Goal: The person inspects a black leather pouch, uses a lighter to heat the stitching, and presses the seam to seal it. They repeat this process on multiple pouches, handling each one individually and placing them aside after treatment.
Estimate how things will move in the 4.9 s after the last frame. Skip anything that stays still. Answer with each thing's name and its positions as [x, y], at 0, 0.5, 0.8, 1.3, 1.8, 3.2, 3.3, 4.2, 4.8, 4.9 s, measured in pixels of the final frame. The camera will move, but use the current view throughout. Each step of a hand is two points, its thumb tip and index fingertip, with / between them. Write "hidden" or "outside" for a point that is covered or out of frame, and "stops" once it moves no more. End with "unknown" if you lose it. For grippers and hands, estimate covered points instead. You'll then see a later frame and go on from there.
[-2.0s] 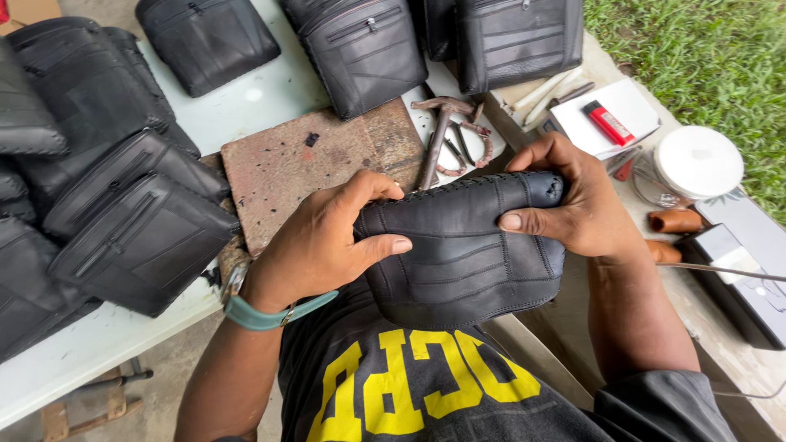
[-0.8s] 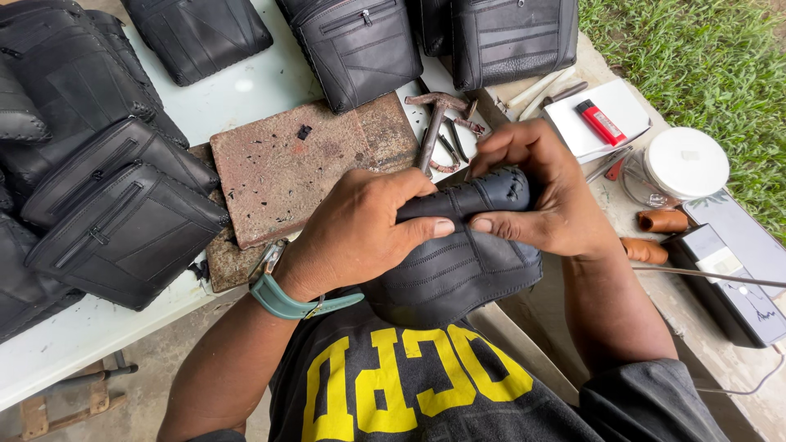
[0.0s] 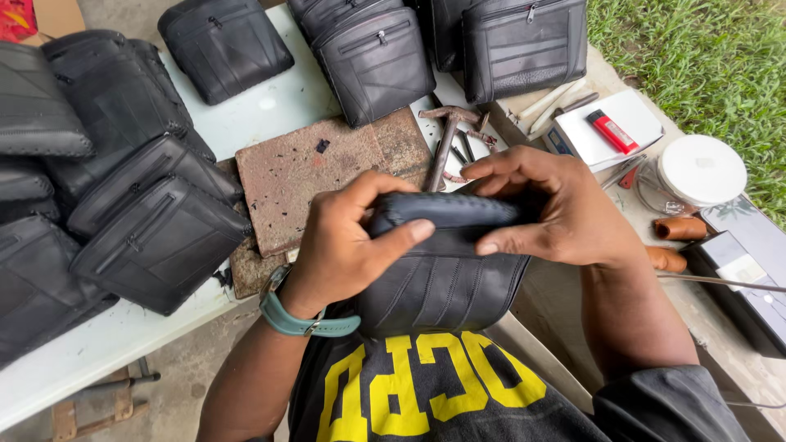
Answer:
black leather zippered pouch: [442, 260] [423, 264] [424, 272] [456, 280] [499, 71] [495, 109] [495, 110] [464, 106] [438, 117] [431, 75]
left hand: [423, 229]/[410, 198] [387, 210]/[375, 197] [382, 203]/[379, 201] [387, 194]/[401, 190] [352, 62]/[408, 38] [475, 166]/[450, 59] [471, 152]/[442, 47] [385, 66]/[381, 15] [363, 75]/[366, 25] [371, 73]/[350, 14]
right hand: [481, 252]/[473, 182] [485, 236]/[493, 181] [478, 222]/[476, 185] [511, 207]/[529, 157] [569, 93]/[556, 81] [537, 140]/[527, 93] [538, 143]/[525, 101] [589, 224]/[648, 65] [607, 149]/[583, 87] [594, 155]/[605, 66]

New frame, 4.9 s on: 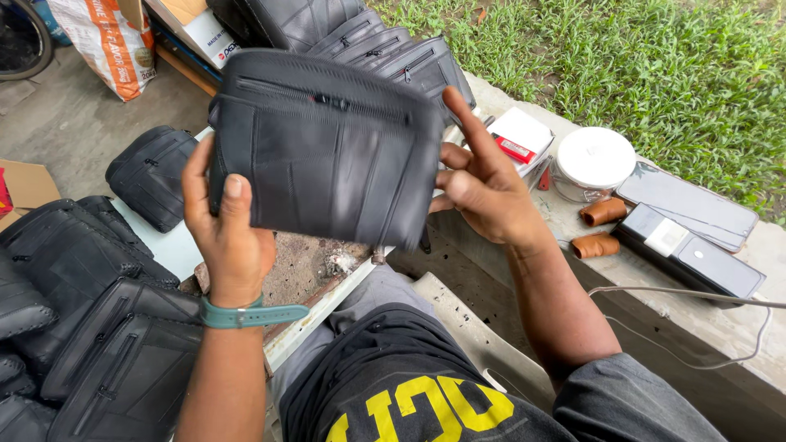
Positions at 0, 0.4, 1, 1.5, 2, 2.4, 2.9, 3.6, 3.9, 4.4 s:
black leather zippered pouch: [325, 150] [363, 87] [355, 18] [345, 44] [352, 43] [378, 32] [378, 32] [378, 32] hidden hidden
black leather zippered pouch: [162, 180] [162, 180] [162, 180] [162, 180] [162, 180] [172, 188] [180, 170] [363, 386] [369, 428] [375, 359]
left hand: [243, 180]/[221, 135] [319, 138]/[260, 84] [260, 57]/[247, 43] [319, 59]/[300, 57] [320, 85]/[299, 79] [218, 206]/[192, 165] [205, 195]/[191, 183] outside/[311, 360] [339, 396]/[380, 372] [378, 313]/[365, 312]
right hand: [456, 186]/[455, 104] [384, 162]/[419, 46] [357, 36]/outside [381, 70]/outside [400, 66]/[399, 4] [429, 71]/[424, 10] [426, 73]/[415, 30] [440, 298]/[421, 266] [436, 364]/[425, 335] [407, 307]/[419, 300]

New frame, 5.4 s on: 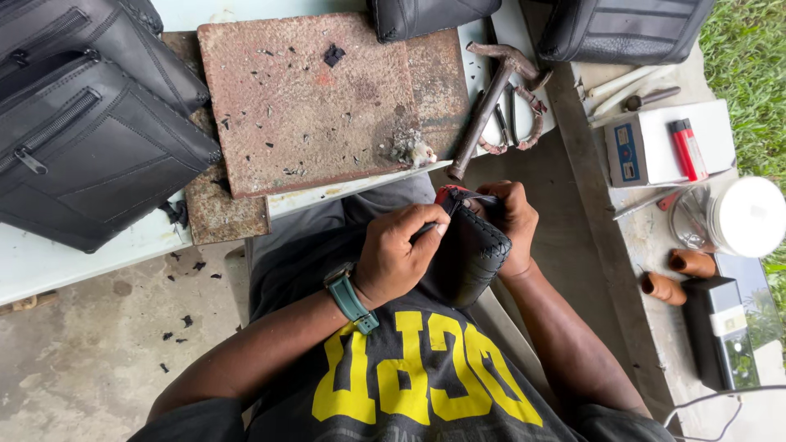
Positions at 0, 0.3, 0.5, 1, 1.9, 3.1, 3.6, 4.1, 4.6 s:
black leather zippered pouch: [467, 249] [461, 233] [460, 226] [456, 217] [458, 219] [457, 224] [459, 226] [458, 232] [492, 293]
left hand: [443, 225]/[442, 217] [437, 202]/[430, 195] [433, 195]/[428, 189] [432, 188]/[426, 183] [435, 187]/[429, 182] [434, 189]/[428, 184] [430, 195]/[424, 193] [436, 198]/[430, 195] [454, 310]/[471, 307]
right hand: [469, 200]/[490, 197] [464, 193]/[484, 189] [465, 191]/[485, 188] [463, 190]/[487, 184] [468, 187]/[494, 185] [470, 185]/[497, 185] [463, 188]/[492, 185] [470, 188]/[499, 187] [488, 256]/[533, 261]

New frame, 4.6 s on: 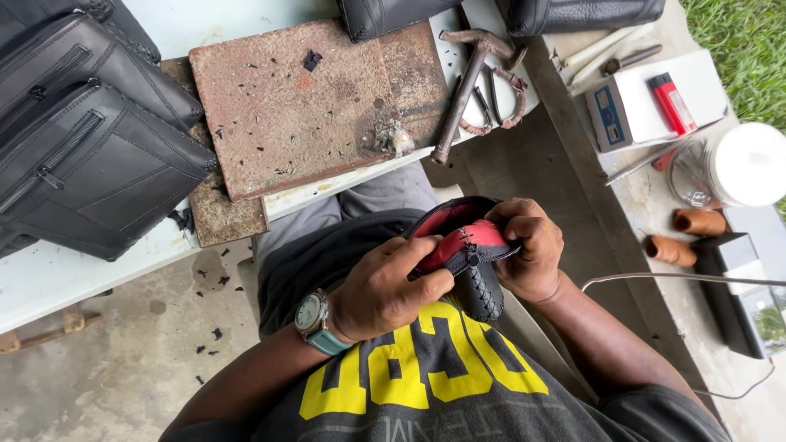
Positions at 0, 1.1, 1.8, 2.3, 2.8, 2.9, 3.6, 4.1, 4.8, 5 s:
black leather zippered pouch: [467, 258] [473, 285] [478, 271] [460, 270] [457, 262] [454, 262] [453, 262] [478, 277] [458, 247] [451, 226]
left hand: [437, 280]/[449, 273] [421, 266]/[435, 222] [433, 282]/[446, 269] [425, 255]/[411, 222] [441, 241]/[431, 213] [435, 239]/[427, 207] [433, 239]/[420, 185] [458, 279]/[451, 265] [440, 218]/[426, 222] [426, 211]/[416, 214]
right hand: [471, 231]/[512, 229] [477, 256]/[489, 235] [618, 282]/[542, 172] [479, 265]/[478, 210] [470, 245]/[478, 206] [467, 246]/[477, 207] [464, 244]/[480, 209] [491, 268]/[523, 249] [472, 216]/[503, 208] [465, 205]/[492, 203]

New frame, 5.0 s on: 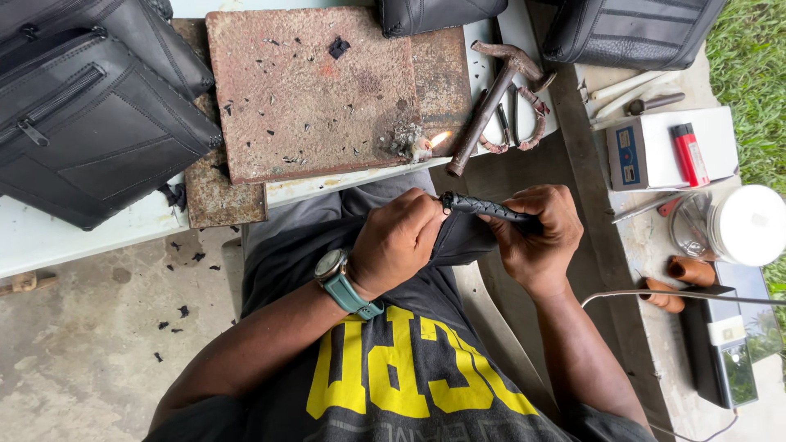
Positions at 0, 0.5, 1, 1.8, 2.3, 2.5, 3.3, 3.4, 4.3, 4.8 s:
black leather zippered pouch: [467, 231] [455, 211] [452, 205] [452, 204] [454, 218] [459, 225] [448, 208] [448, 208] [447, 206] [466, 226]
left hand: [444, 212]/[434, 214] [434, 180]/[427, 183] [430, 174]/[425, 174] [429, 174]/[424, 175] [432, 197]/[423, 189] [439, 211]/[444, 182] [434, 171]/[423, 162] [432, 169]/[421, 159] [432, 169]/[421, 159] [450, 208]/[455, 184]
right hand: [482, 211]/[511, 212] [467, 183]/[498, 182] [462, 175]/[491, 174] [460, 172]/[491, 173] [467, 191]/[495, 189] [468, 202]/[494, 198] [461, 177]/[491, 177] [460, 176]/[490, 174] [458, 174]/[490, 173] [478, 207]/[509, 200]

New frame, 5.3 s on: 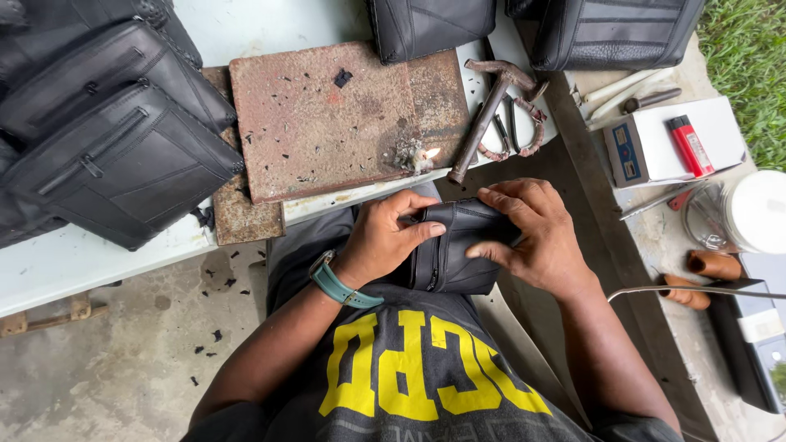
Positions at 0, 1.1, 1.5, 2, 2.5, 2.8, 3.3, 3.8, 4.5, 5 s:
black leather zippered pouch: [457, 248] [452, 230] [448, 219] [449, 218] [444, 224] [391, 176] [419, 234] [395, 215] [395, 192] [485, 267]
left hand: [443, 228]/[436, 207] [432, 197]/[428, 193] [431, 186]/[424, 183] [430, 183]/[424, 180] [404, 221]/[401, 204] [256, 204]/[238, 181] [346, 249]/[338, 114] [305, 176]/[316, 126] [299, 216]/[276, 145] [513, 432]/[556, 402]
right hand: [472, 252]/[486, 196] [457, 205]/[478, 184] [453, 188]/[473, 171] [452, 186]/[470, 170] [463, 236]/[489, 165] [475, 261]/[496, 136] [506, 249]/[524, 170] [611, 224]/[526, 143] [496, 254]/[499, 169] [572, 249]/[552, 152]

